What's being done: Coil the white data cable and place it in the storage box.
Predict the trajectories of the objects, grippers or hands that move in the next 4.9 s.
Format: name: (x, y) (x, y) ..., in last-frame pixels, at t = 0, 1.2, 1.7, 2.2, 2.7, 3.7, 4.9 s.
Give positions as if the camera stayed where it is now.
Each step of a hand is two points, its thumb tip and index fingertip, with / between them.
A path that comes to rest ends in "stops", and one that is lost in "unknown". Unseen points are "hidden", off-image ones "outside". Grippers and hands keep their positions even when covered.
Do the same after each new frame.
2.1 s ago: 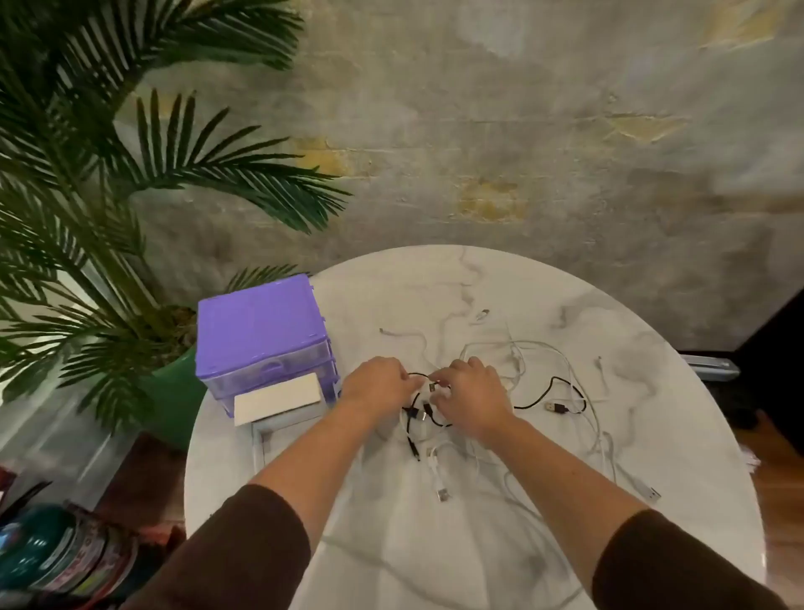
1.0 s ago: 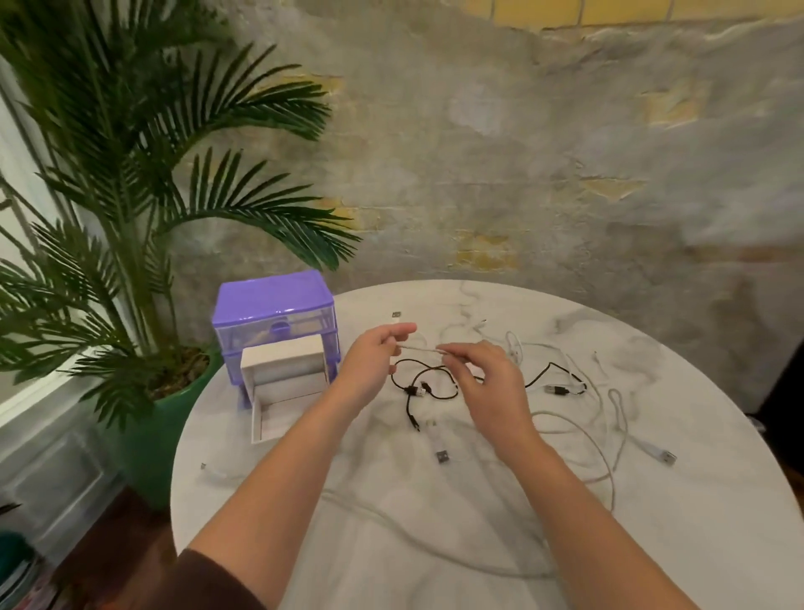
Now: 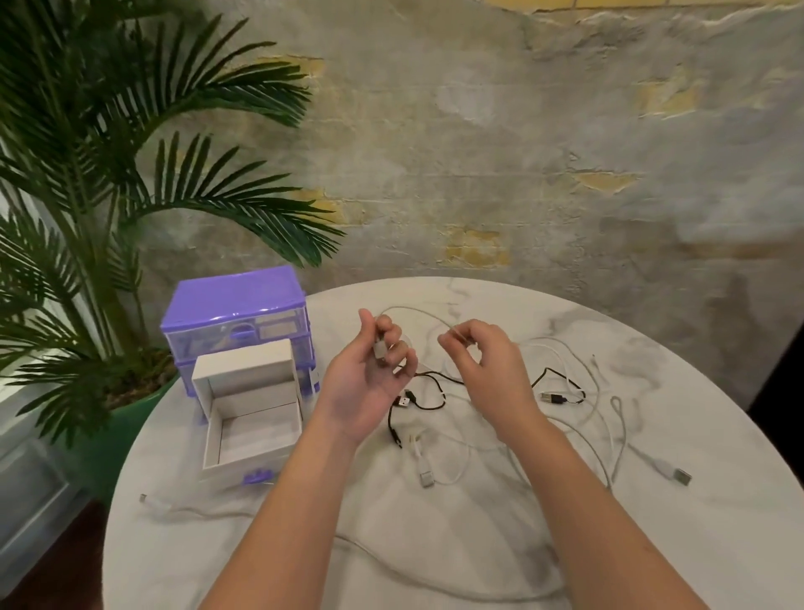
white data cable: (421, 312) (395, 260) (385, 308) (414, 309) (389, 280) (377, 333) (416, 289)
left hand: (366, 309)/(384, 329) (306, 205)/(332, 196) (355, 243)/(383, 236) (402, 316)/(428, 338) (354, 309)/(362, 315) (342, 304)/(367, 291) (364, 323)/(382, 335)
right hand: (445, 334)/(442, 343) (434, 306)/(419, 304) (403, 332)/(407, 352) (428, 274)/(432, 299) (447, 304)/(437, 308) (406, 398)/(417, 403) (464, 388)/(459, 388)

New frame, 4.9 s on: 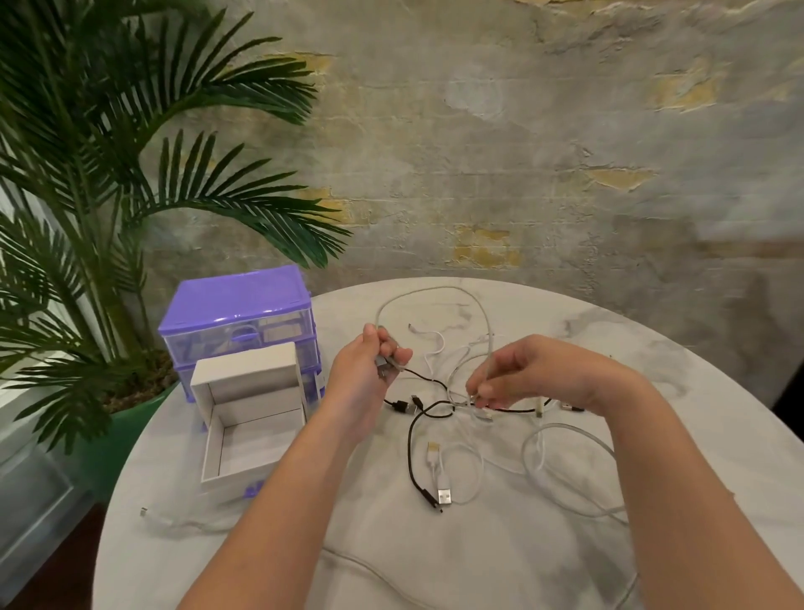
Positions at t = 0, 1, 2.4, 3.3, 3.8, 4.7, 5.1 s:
white data cable: (427, 289) (409, 308) (391, 345) (427, 338) (368, 299) (388, 314) (386, 320)
left hand: (372, 325)/(391, 338) (377, 314)/(365, 342) (377, 302)/(401, 294) (416, 318)/(414, 356) (338, 295)/(331, 321) (354, 298)/(357, 316) (362, 297)/(384, 305)
right hand: (480, 395)/(475, 395) (547, 313)/(531, 308) (412, 365)/(410, 366) (439, 312)/(422, 300) (500, 311)/(491, 309) (396, 353)/(404, 361) (385, 319)/(363, 330)

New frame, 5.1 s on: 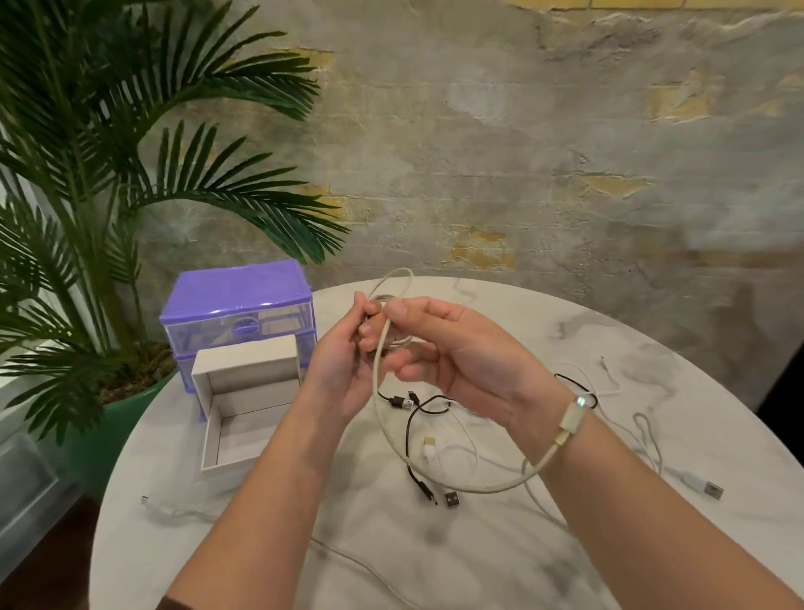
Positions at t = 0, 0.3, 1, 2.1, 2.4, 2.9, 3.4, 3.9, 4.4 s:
white data cable: (388, 314) (394, 326) (412, 245) (441, 367) (444, 373) (463, 377) (455, 379) (445, 375) (447, 374)
left hand: (364, 292)/(385, 301) (369, 297)/(375, 317) (377, 225)/(372, 249) (414, 332)/(417, 361) (423, 339)/(435, 374) (437, 362)/(444, 347) (442, 366)/(455, 356) (424, 338)/(433, 377) (425, 338)/(431, 373)
right hand: (390, 312)/(367, 323) (374, 391)/(378, 392) (498, 241)/(475, 242) (457, 363)/(444, 376) (465, 366)/(458, 376) (487, 365)/(491, 400) (478, 368)/(480, 399) (462, 365)/(458, 395) (469, 358)/(449, 373)

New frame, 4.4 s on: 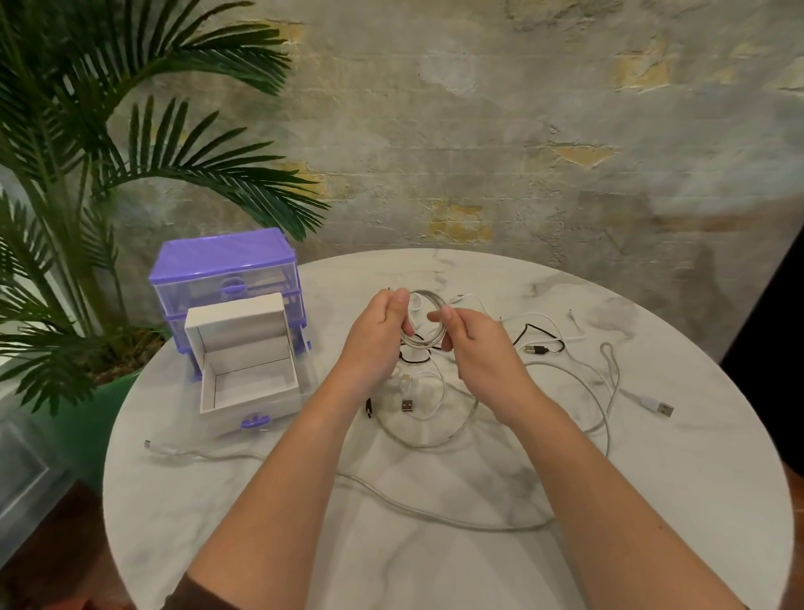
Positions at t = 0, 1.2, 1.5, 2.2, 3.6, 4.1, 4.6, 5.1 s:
white data cable: (425, 318) (428, 320) (436, 317) (444, 316) (448, 310) (448, 315) (424, 296) (388, 269)
left hand: (403, 286)/(410, 318) (408, 294)/(416, 319) (415, 284)/(418, 314) (437, 307)/(429, 294) (437, 335)/(444, 300) (434, 312)/(446, 317) (399, 292)/(413, 291) (364, 275)/(379, 264)
right hand: (444, 302)/(427, 319) (445, 297)/(441, 333) (456, 293)/(453, 330) (465, 292)/(459, 329) (472, 288)/(469, 318) (467, 285)/(464, 323) (439, 300)/(428, 311) (441, 323)/(427, 314)

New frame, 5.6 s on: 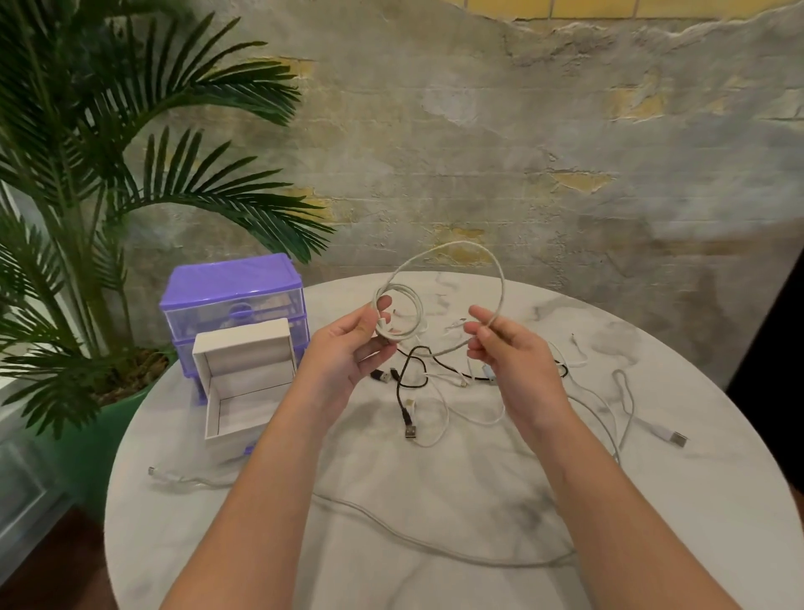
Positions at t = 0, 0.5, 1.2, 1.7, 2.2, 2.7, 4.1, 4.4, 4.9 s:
white data cable: (401, 308) (413, 320) (440, 334) (414, 321) (350, 271) (398, 294) (422, 321) (413, 318) (371, 314)
left hand: (379, 311)/(393, 301) (392, 318)/(407, 309) (417, 332)/(430, 323) (392, 321)/(402, 312) (328, 280)/(333, 265) (379, 300)/(386, 287) (410, 321)/(415, 319) (408, 302)/(411, 307) (344, 286)/(361, 305)
right hand: (478, 328)/(470, 305) (475, 342)/(466, 315) (456, 324)/(433, 322) (422, 391)/(427, 346) (480, 398)/(454, 385) (404, 350)/(416, 339) (450, 316)/(430, 324) (433, 300)/(419, 298) (441, 342)/(427, 343)

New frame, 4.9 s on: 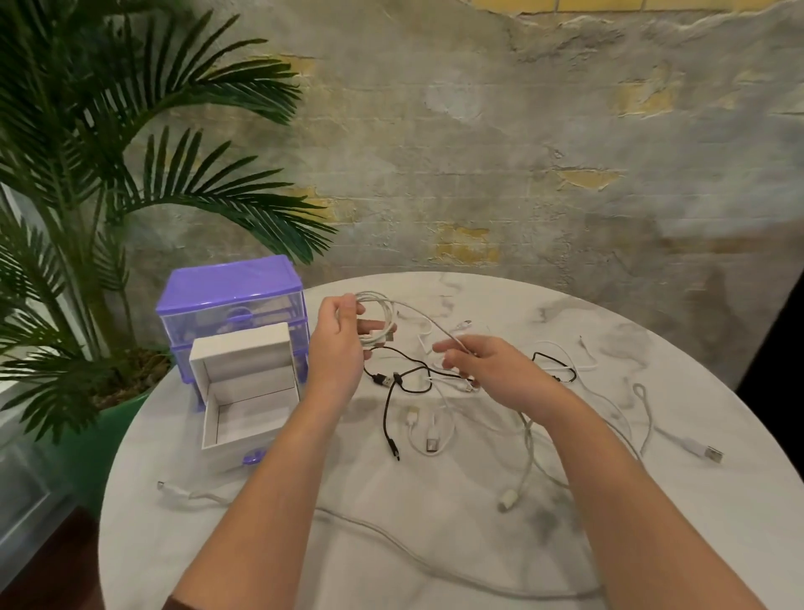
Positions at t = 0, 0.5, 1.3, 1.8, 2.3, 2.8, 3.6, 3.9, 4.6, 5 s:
white data cable: (373, 318) (379, 327) (393, 330) (433, 350) (438, 345) (402, 325) (370, 295) (382, 312) (388, 318) (402, 339)
left hand: (345, 289)/(363, 310) (354, 311)/(372, 323) (373, 311)/(395, 323) (419, 325)/(434, 330) (418, 323)/(435, 329) (375, 319)/(395, 325) (349, 303)/(368, 293) (358, 293)/(372, 321) (378, 291)/(373, 317) (398, 309)/(405, 328)
right hand: (445, 347)/(431, 348) (465, 322)/(474, 379) (510, 341)/(500, 320) (489, 315)/(473, 301) (436, 363)/(437, 322) (453, 355)/(456, 352) (516, 369)/(506, 364) (452, 348)/(448, 341) (469, 322)/(463, 328) (481, 328)/(465, 315)

